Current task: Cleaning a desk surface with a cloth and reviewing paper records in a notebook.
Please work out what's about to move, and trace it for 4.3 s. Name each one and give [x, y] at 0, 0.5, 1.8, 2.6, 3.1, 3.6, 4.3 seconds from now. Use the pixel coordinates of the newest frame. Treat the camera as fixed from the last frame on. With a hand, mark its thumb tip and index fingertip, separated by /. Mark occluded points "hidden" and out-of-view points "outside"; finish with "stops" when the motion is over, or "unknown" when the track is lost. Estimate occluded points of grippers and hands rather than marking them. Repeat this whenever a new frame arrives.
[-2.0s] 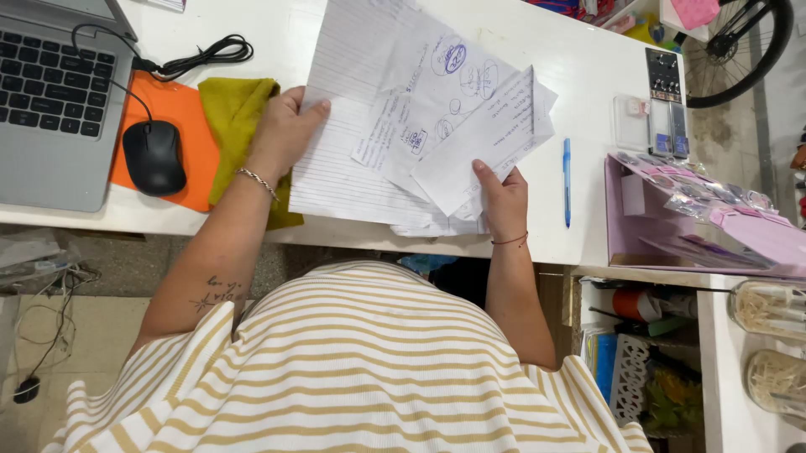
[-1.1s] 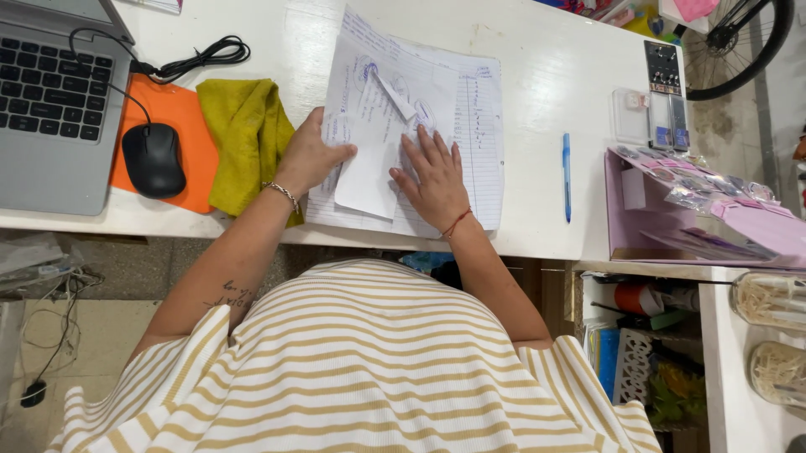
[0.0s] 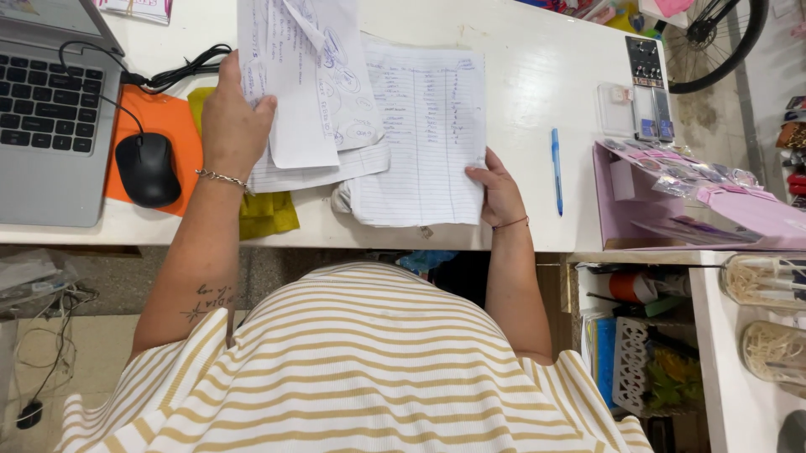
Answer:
bunch of loose handwritten papers: [307, 82] [358, 93] hidden hidden hidden hidden hidden
thick lined notebook: [418, 136] [520, 104] [460, 170] outside outside outside outside
left hand: [267, 99]/[241, 55] [331, 116]/[318, 95] [407, 159]/[403, 128] outside/[653, 441] outside outside outside
right hand: [468, 169]/[471, 143] [546, 165]/[559, 132] [542, 216]/[513, 193] outside outside outside outside

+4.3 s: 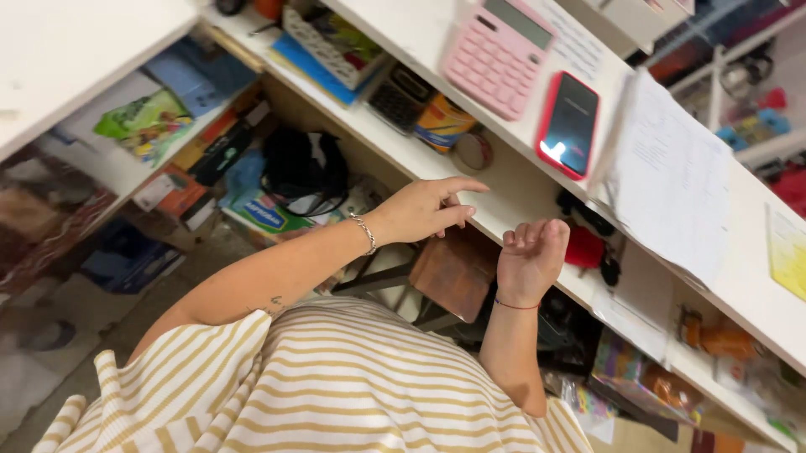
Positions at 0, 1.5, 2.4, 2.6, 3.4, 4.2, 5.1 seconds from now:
blue ballpoint pen: hidden outside [4, 118] [77, 117] [559, 134] [529, 101] hidden
left hand: [468, 210]/[485, 190] outside outside/[10, 90] [70, 108]/[78, 97] [497, 164]/[516, 141] [398, 147]/[408, 133] outside
right hand: [558, 223]/[546, 233] [138, 9]/outside [112, 154]/[105, 139] [175, 156]/[158, 132] [551, 186]/[559, 189] [418, 135]/[419, 130] outside

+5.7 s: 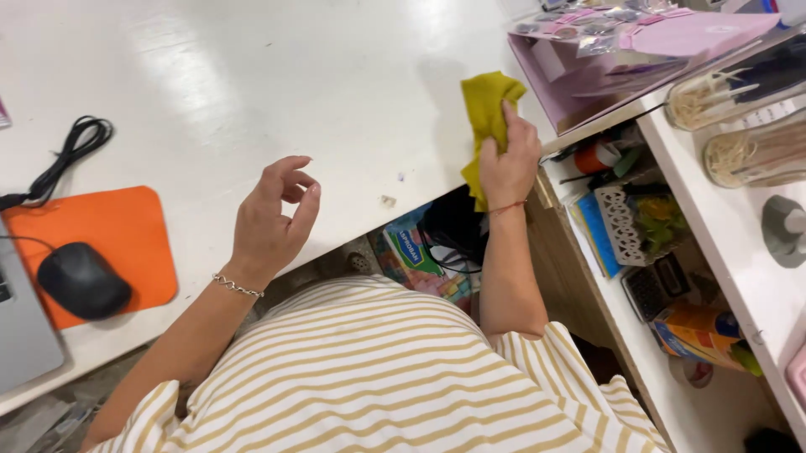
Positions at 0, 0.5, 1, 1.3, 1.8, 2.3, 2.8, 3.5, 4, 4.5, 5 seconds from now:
olive green cloth: [491, 126] [441, 123] [461, 67] [362, 125] [460, 49] [328, 79] outside [316, 62] outside [191, 105] [458, 108]
left hand: [314, 190]/[305, 162] [387, 145]/[383, 121] [355, 122]/[348, 103] [312, 97]/[300, 77] [322, 109]/[312, 91] [250, 86]/[221, 67] [235, 86]/[190, 72] [192, 85]/[150, 74] [216, 85]/[163, 71] [228, 82]/[179, 52] [253, 112]/[231, 82]
right hand: [494, 142]/[507, 100] [431, 128]/[431, 92] [443, 55]/[464, 26] [349, 133]/[329, 97] [436, 35]/[460, 11] [311, 98]/[283, 57] outside [304, 81]/[273, 42] [137, 8]/outside [182, 126]/[146, 114] [451, 96]/[459, 68]

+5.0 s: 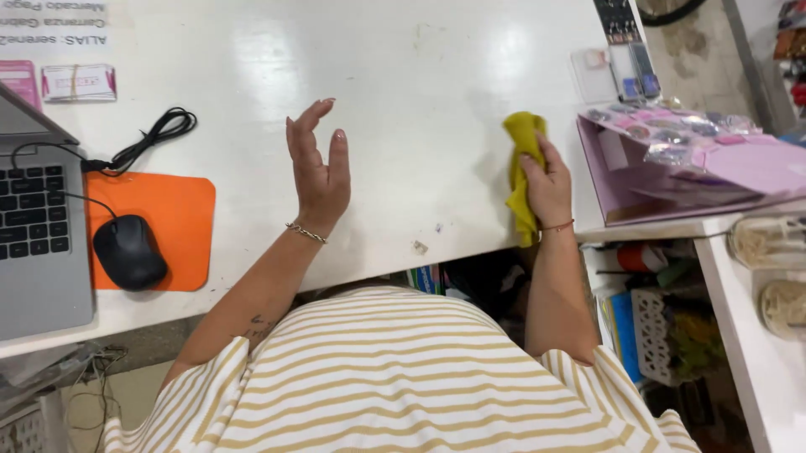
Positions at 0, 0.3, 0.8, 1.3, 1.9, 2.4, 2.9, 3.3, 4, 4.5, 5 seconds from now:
olive green cloth: [524, 170] [479, 173] [328, 265] [247, 225] [382, 257] [424, 247] [405, 302] [413, 280] [528, 229] stops
left hand: [338, 135]/[328, 104] [321, 129]/[324, 109] [210, 157]/[210, 139] [99, 209]/[101, 193] [244, 161]/[245, 147] [323, 160]/[327, 147] [325, 170]/[331, 160] [380, 177]/[383, 165] [444, 236]/[443, 222] [443, 218]/[436, 215] [440, 212]/[440, 208]
right hand: [521, 158]/[534, 134] [453, 159]/[467, 131] [350, 225]/[316, 209] [260, 192]/[240, 163] [405, 210]/[405, 186] [414, 232]/[421, 205] [396, 256]/[386, 236] [391, 254]/[385, 232] [475, 211]/[483, 208] [461, 221]/[469, 214] [446, 229]/[460, 226]

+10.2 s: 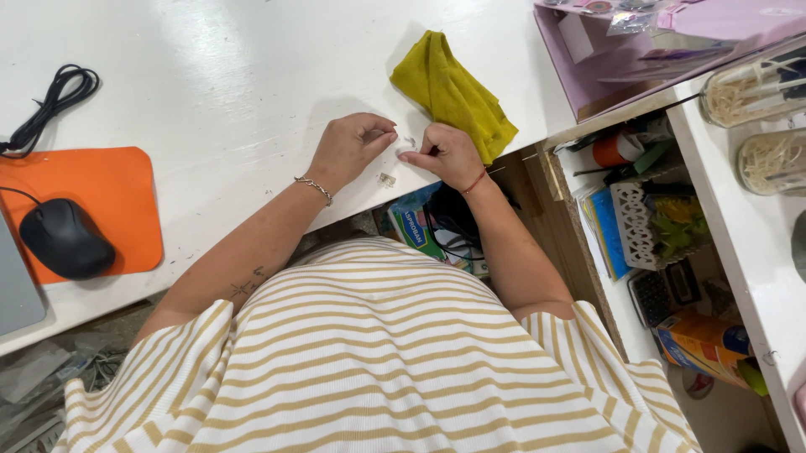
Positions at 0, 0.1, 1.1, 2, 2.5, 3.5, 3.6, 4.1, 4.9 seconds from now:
tiny bluish-white sticker scrap: [411, 142] [410, 141] [409, 140] [410, 141] [411, 141] [411, 140] [411, 140] [413, 135] [277, 155]
left hand: [393, 136]/[393, 132] [392, 137]/[393, 132] [390, 135]/[392, 133] [392, 136]/[392, 133] [393, 138]/[392, 132] [393, 135]/[392, 130] [393, 135]/[393, 131] [393, 135]/[394, 130] [284, 158]/[278, 142]
right hand: [402, 153]/[428, 154] [404, 148]/[429, 151] [409, 149]/[429, 151] [399, 154]/[424, 152] [399, 154]/[424, 151] [398, 173]/[418, 173] [405, 162]/[423, 165] [414, 136]/[421, 132] [287, 155]/[293, 151]

